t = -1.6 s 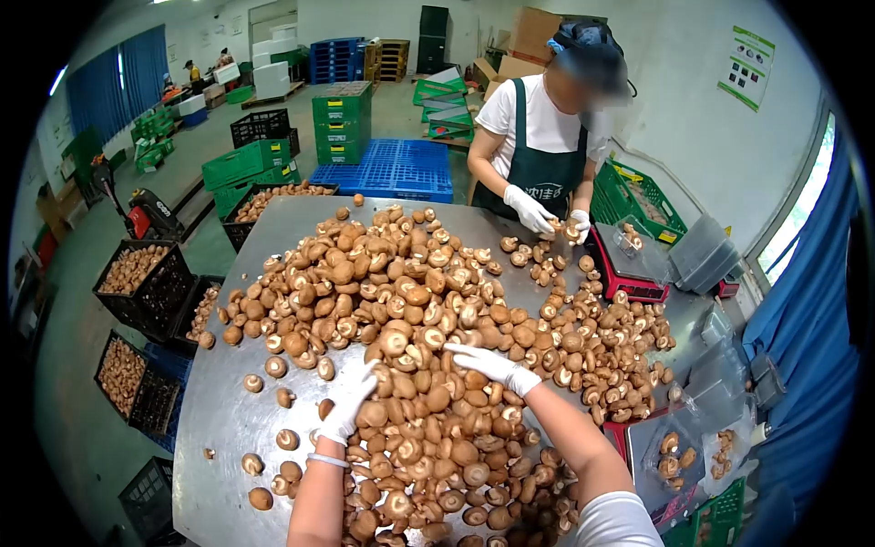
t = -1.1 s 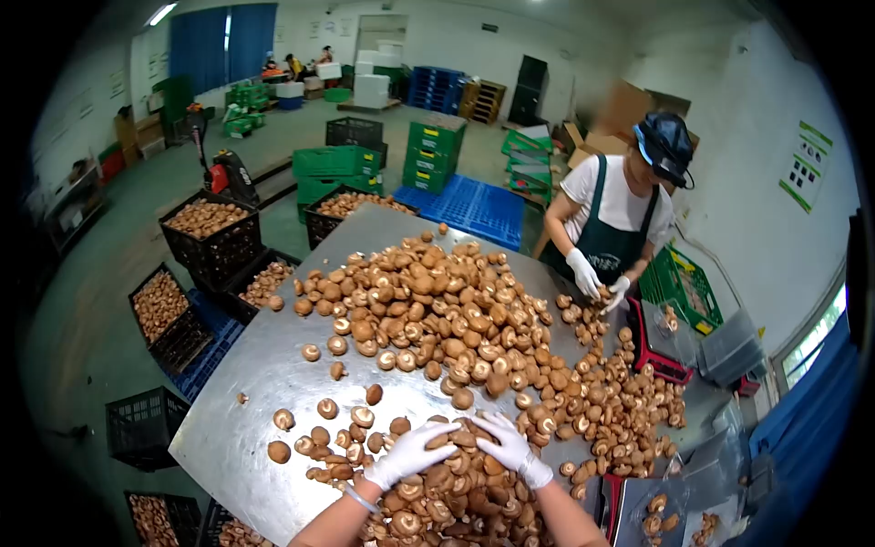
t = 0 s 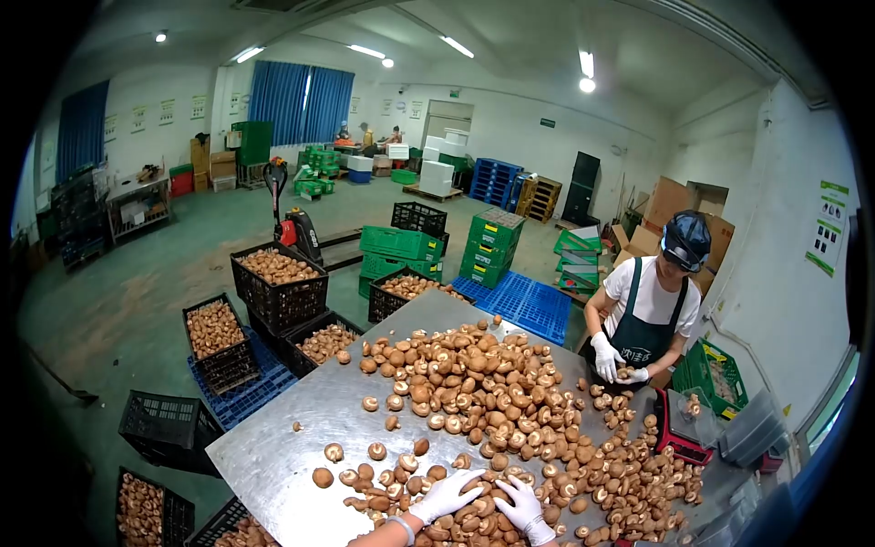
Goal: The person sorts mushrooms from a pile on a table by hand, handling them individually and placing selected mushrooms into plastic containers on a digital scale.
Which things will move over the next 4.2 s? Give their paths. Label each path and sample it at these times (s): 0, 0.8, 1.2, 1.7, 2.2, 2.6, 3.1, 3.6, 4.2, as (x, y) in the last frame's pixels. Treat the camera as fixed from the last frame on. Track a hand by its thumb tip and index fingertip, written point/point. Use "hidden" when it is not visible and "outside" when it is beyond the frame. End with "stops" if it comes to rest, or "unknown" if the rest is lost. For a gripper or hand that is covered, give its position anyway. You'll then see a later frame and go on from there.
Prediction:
bunch of brown mushrooms: (479, 513) (471, 514) (471, 520) (472, 522) (477, 521) (485, 538) outside stops
left hand: (480, 492)/(483, 472) (480, 490)/(482, 470) (481, 494)/(483, 473) (484, 497)/(489, 475) (487, 501)/(491, 478) (490, 521)/(493, 497) (470, 546)/(473, 525) outside outside
right hand: (494, 502)/(497, 482) (497, 498)/(500, 478) (498, 501)/(500, 485) (500, 504)/(503, 489) (491, 514)/(497, 492) (499, 530)/(505, 508) outside/(502, 539) outside outside/(451, 533)

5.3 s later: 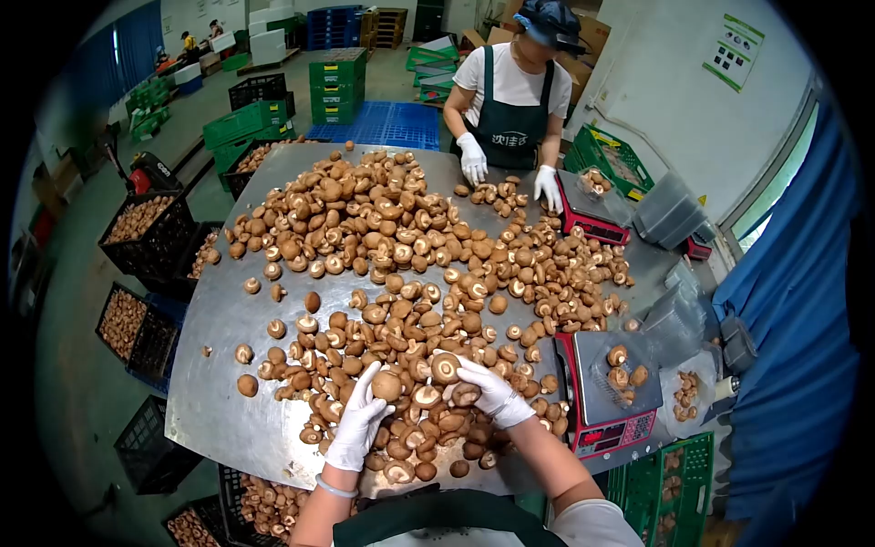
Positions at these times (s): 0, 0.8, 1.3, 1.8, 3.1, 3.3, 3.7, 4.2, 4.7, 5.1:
brown mushroom: (387, 386) (339, 478) hidden hidden hidden hidden hidden hidden hidden hidden
brown mushroom: (446, 368) (364, 476) hidden hidden hidden hidden hidden hidden hidden hidden
brown mushroom: (463, 394) (453, 437) (446, 462) (458, 467) (469, 426) (436, 454) (339, 493) hidden hidden hidden
brown mushroom: hidden hidden hidden (316, 438) (430, 433) (418, 461) (327, 501) hidden hidden hidden
brown mushroom: hidden hidden hidden hidden hidden hidden (381, 472) (379, 473) (405, 502) hidden
brown mushroom: hidden hidden hidden hidden hidden hidden hidden hidden (497, 385) (468, 408)
left hand: (388, 401)/(379, 365) (324, 483)/(333, 457) (326, 465)/(311, 447) (323, 447)/(300, 425) (419, 435)/(425, 418) (406, 438)/(433, 429) (341, 495)/(338, 470) (366, 485)/(359, 467) (403, 489)/(413, 478) (331, 498)/(324, 484)
right hand: (456, 372)/(437, 356) (376, 486)/(359, 454) (446, 440)/(421, 441) (468, 447)/(442, 442) (474, 447)/(472, 413) (447, 465)/(442, 431) (468, 468)/(449, 467) (476, 440)/(485, 413) (475, 419)/(481, 400) (468, 415)/(465, 394)

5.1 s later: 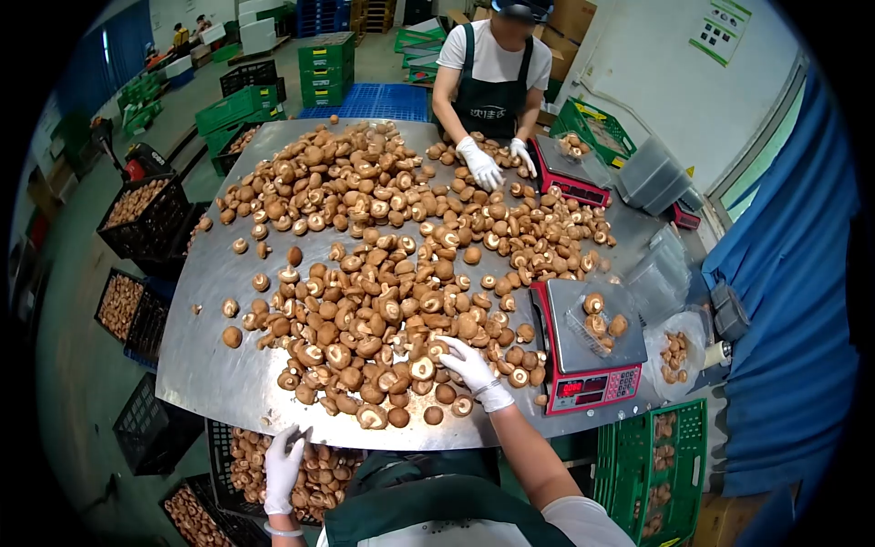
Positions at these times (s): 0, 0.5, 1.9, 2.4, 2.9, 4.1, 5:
brown mushroom: (439, 350) (465, 362) hidden hidden hidden hidden hidden
brown mushroom: hidden hidden hidden (332, 355) (330, 353) (335, 415) hidden
brown mushroom: hidden hidden hidden (413, 333) (408, 361) hidden hidden
left hand: (304, 443)/(298, 428) (394, 391)/(388, 379) (323, 423)/(309, 403) (340, 368)/(324, 352) (315, 354)/(324, 336) (336, 420)/(334, 394) (313, 391)/(345, 389)
right hand: (438, 357)/(437, 337) (483, 329)/(458, 320) (371, 335)/(366, 305) (422, 324)/(414, 314) (417, 338)/(401, 337) (396, 387)/(388, 383) (416, 328)/(393, 335)

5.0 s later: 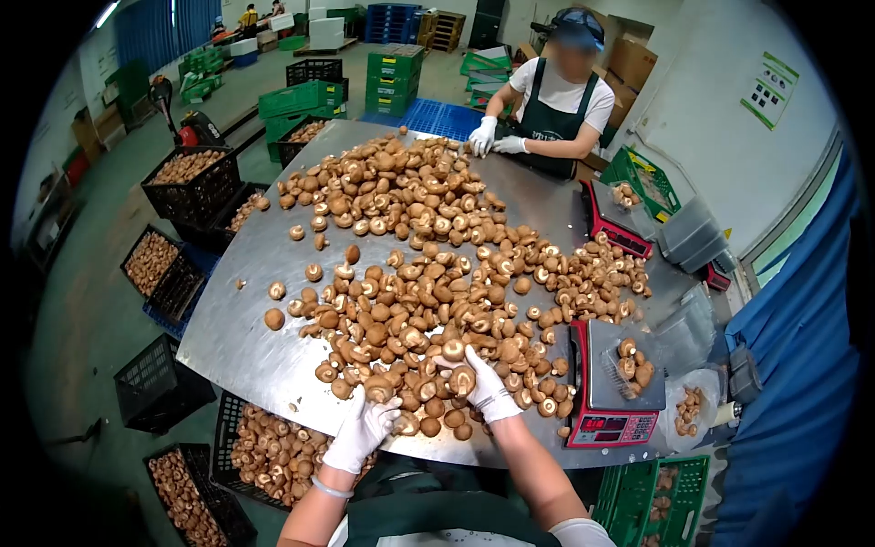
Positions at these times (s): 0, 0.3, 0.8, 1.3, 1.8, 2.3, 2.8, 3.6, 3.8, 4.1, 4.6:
brown mushroom: (379, 390) (377, 391) (399, 403) (410, 403) hidden hidden hidden hidden hidden hidden hidden
brown mushroom: (462, 382) (439, 388) (425, 421) (426, 428) (440, 460) hidden hidden hidden hidden hidden hidden
brown mushroom: hidden hidden hidden hidden hidden hidden hidden hidden (440, 388) (456, 385) (472, 400)
left hand: (356, 387)/(388, 390) (354, 387)/(391, 393) (376, 389)/(410, 408) (403, 416)/(399, 414) (322, 459)/(312, 451) (391, 391)/(388, 369) (265, 417)/(257, 404) (414, 439)/(420, 420) (393, 445)/(401, 428) (312, 454)/(310, 434) (412, 410)/(413, 390)
right hand: (469, 344)/(443, 347) (462, 350)/(427, 354) (407, 396)/(394, 386) (412, 409)/(407, 393) (418, 442)/(410, 437) (420, 400)/(432, 372) (525, 372)/(508, 371) (446, 392)/(439, 381) (443, 394)/(437, 379) (472, 381)/(454, 374) (484, 381)/(460, 385)

